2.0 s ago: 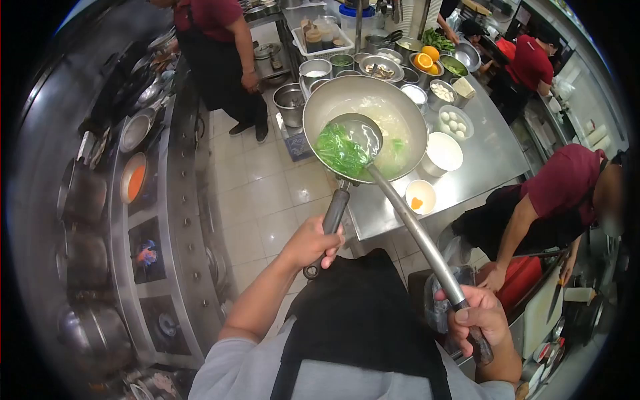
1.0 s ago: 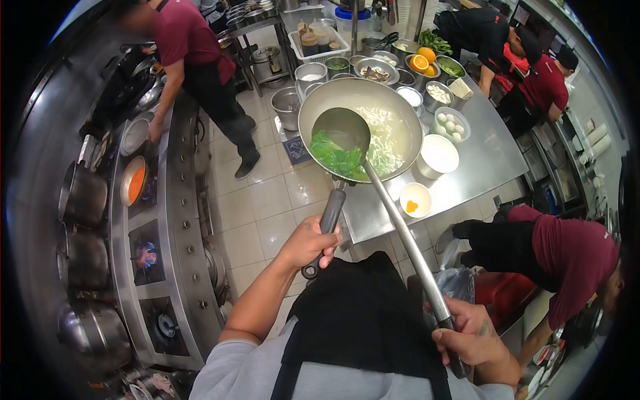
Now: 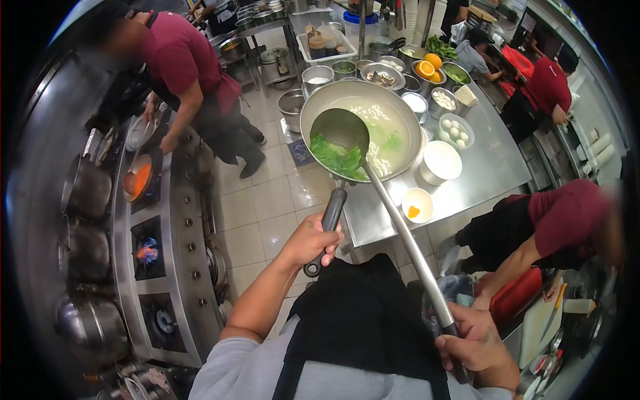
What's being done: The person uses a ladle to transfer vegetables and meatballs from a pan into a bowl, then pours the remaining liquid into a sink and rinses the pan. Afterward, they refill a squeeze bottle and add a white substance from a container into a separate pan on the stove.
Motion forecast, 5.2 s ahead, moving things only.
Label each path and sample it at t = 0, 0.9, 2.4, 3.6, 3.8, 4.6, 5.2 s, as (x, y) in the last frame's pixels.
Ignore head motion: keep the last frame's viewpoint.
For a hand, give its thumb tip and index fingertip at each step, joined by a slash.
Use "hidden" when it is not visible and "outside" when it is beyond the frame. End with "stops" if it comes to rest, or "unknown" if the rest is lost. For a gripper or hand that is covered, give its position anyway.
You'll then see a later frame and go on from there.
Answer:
silver frying pan with black handle: (361, 130) (405, 124) (398, 141) (387, 152) (389, 151) (396, 150) (409, 145)
long steel ladle: (394, 215) (515, 144) (489, 172) (448, 219) (450, 213) (460, 207) (491, 192)
left hand: (342, 235)/(336, 230) (381, 225)/(374, 222) (363, 243)/(359, 238) (348, 253)/(345, 248) (351, 252)/(347, 247) (361, 249)/(357, 246) (375, 242)/(369, 237)
right hand: (438, 339)/(430, 309) (563, 232)/(541, 212) (493, 259)/(487, 241) (481, 293)/(467, 281) (484, 295)/(469, 280) (504, 272)/(484, 260) (539, 263)/(516, 249)

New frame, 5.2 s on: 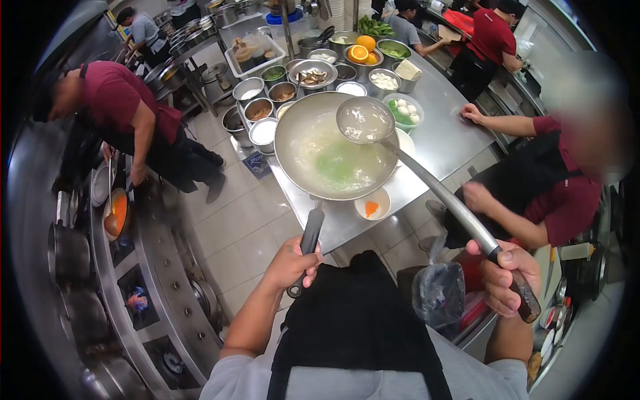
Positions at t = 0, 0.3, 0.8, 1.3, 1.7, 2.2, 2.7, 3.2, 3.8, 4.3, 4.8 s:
silver frying pan with black handle: (336, 146) (334, 144) (319, 146) (317, 149) (318, 152) (323, 153) (327, 146) (340, 138) (337, 145) (335, 151) (341, 152)
long steel ladle: (432, 183) (451, 172) (451, 182) (436, 194) (437, 179) (385, 212) (401, 207) (459, 169) (465, 185) (443, 195) (412, 185)
left hand: (322, 256)/(315, 253) (321, 255)/(315, 252) (307, 258)/(301, 252) (302, 261)/(296, 257) (302, 263)/(296, 259) (306, 264)/(301, 259) (312, 258)/(308, 253) (328, 247)/(321, 243) (319, 256)/(314, 252) (315, 262)/(310, 256) (318, 263)/(314, 259)
right hand: (508, 252)/(475, 243) (518, 243)/(491, 232) (494, 233)/(475, 226) (454, 249)/(445, 240) (443, 278)/(442, 255) (429, 300)/(420, 282) (481, 282)/(451, 271) (530, 253)/(502, 238) (503, 236)/(485, 228) (451, 265)/(449, 253) (440, 267)/(438, 250)

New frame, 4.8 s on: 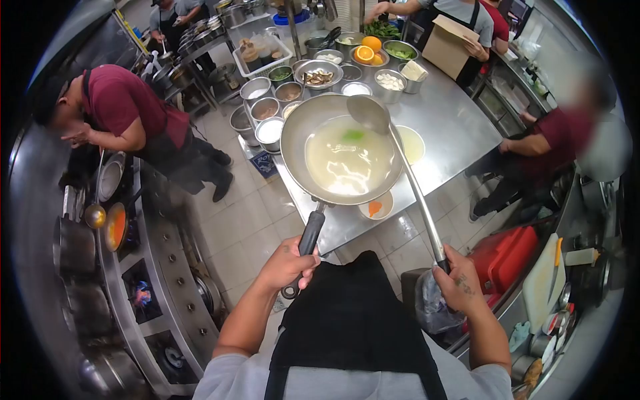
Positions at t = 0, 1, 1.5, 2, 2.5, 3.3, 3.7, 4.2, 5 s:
silver frying pan with black handle: (342, 149) (345, 140) (343, 138) (347, 122) (331, 112) (329, 137) (330, 145) (312, 157) (262, 184)
long steel ladle: (413, 183) (440, 181) (467, 177) (468, 189) (455, 198) (407, 174) (401, 197) (450, 199) (457, 195)
left hand: (317, 258)/(313, 254) (327, 247)/(322, 244) (324, 247)/(320, 244) (314, 241)/(311, 235) (299, 235)/(294, 230) (316, 251)/(311, 248) (315, 258)/(309, 257) (294, 266)/(290, 263) (277, 301)/(273, 298)
right hand: (440, 266)/(438, 249) (507, 253)/(477, 239) (512, 234)/(492, 223) (487, 243)/(475, 233) (460, 260)/(458, 254) (445, 260)/(438, 249) (466, 270)/(441, 258) (501, 268)/(473, 255) (463, 256)/(458, 244)

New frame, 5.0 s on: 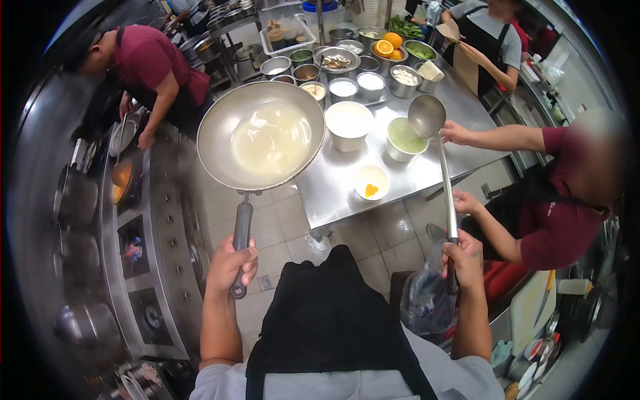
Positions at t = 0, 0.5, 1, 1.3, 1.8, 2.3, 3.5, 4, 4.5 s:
silver frying pan with black handle: (261, 136) (237, 154) (120, 204) (83, 264) (88, 358) outside outside outside outside
long steel ladle: (446, 180) (422, 159) (140, 212) (97, 248) (84, 317) outside outside outside outside
left hand: (253, 248)/(251, 244) (247, 255)/(244, 252) (159, 275)/(160, 273) (127, 307)/(129, 307) (116, 358)/(118, 360) outside outside outside outside
right hand: (446, 242)/(444, 230) (468, 240)/(451, 224) (204, 270)/(217, 270) (145, 266)/(151, 259) (97, 294)/(98, 295) (131, 393)/(132, 395) outside outside outside

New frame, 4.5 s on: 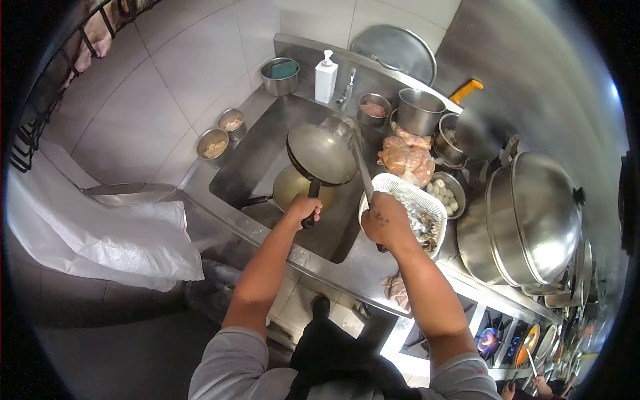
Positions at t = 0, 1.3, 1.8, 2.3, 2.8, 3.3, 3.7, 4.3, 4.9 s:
silver frying pan with black handle: (322, 154) (295, 170) (345, 252) (361, 287) (344, 286) (354, 251) (375, 255) (455, 265) (471, 353)
long steel ladle: (364, 175) (446, 209) (594, 280) (580, 293) hidden hidden hidden hidden hidden
white plastic basket of shrimp: (412, 213) (412, 213) (412, 213) (412, 213) (417, 270) (417, 249) (418, 228) (424, 237) (424, 237)
left hand: (320, 202)/(317, 208) (270, 237)/(267, 238) (334, 334)/(331, 331) (374, 356)/(372, 356) (355, 364)/(352, 361) (351, 360)/(349, 355) (355, 361)/(354, 357) (376, 383)/(376, 376) (429, 396)/(427, 393)
right hand: (367, 210)/(374, 210) (440, 294)/(437, 280) (574, 313)/(579, 307) (557, 314)/(565, 303) (445, 286)/(438, 289) (446, 272)/(438, 278) (438, 245)/(429, 250) (430, 309)/(419, 310) outside

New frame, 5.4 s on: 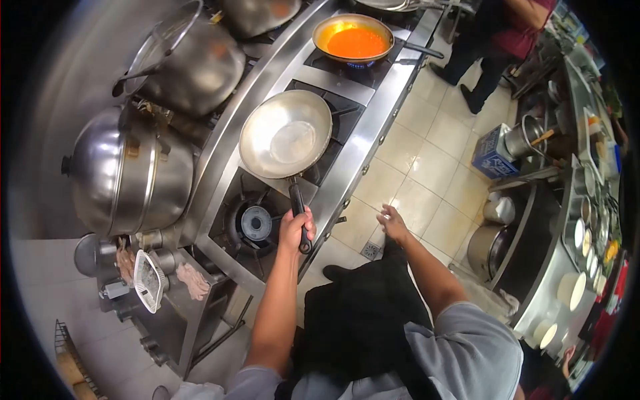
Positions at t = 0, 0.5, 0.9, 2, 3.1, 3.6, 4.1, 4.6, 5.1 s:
silver frying pan with black handle: (286, 134) (301, 115) (303, 112) (299, 119) stops
round steel container of white substance: hidden hidden hidden hidden (605, 278) (605, 278) (557, 253) (555, 221) (523, 130)
left hand: (308, 211)/(308, 209) (349, 171)/(349, 170) (358, 174)/(354, 173) (424, 221)/(417, 211) (489, 285)/(493, 271) (543, 268)/(537, 263) (586, 249)/(586, 262) (577, 223)/(582, 231) (529, 124)/(538, 125)
right hand: (377, 214)/(383, 204) (363, 167)/(362, 167) (362, 163)/(363, 165) (485, 249)/(483, 250) (445, 358)/(441, 356) (481, 347)/(479, 345) (514, 330)/(514, 326) (527, 322)/(528, 314) (547, 290)/(544, 289)

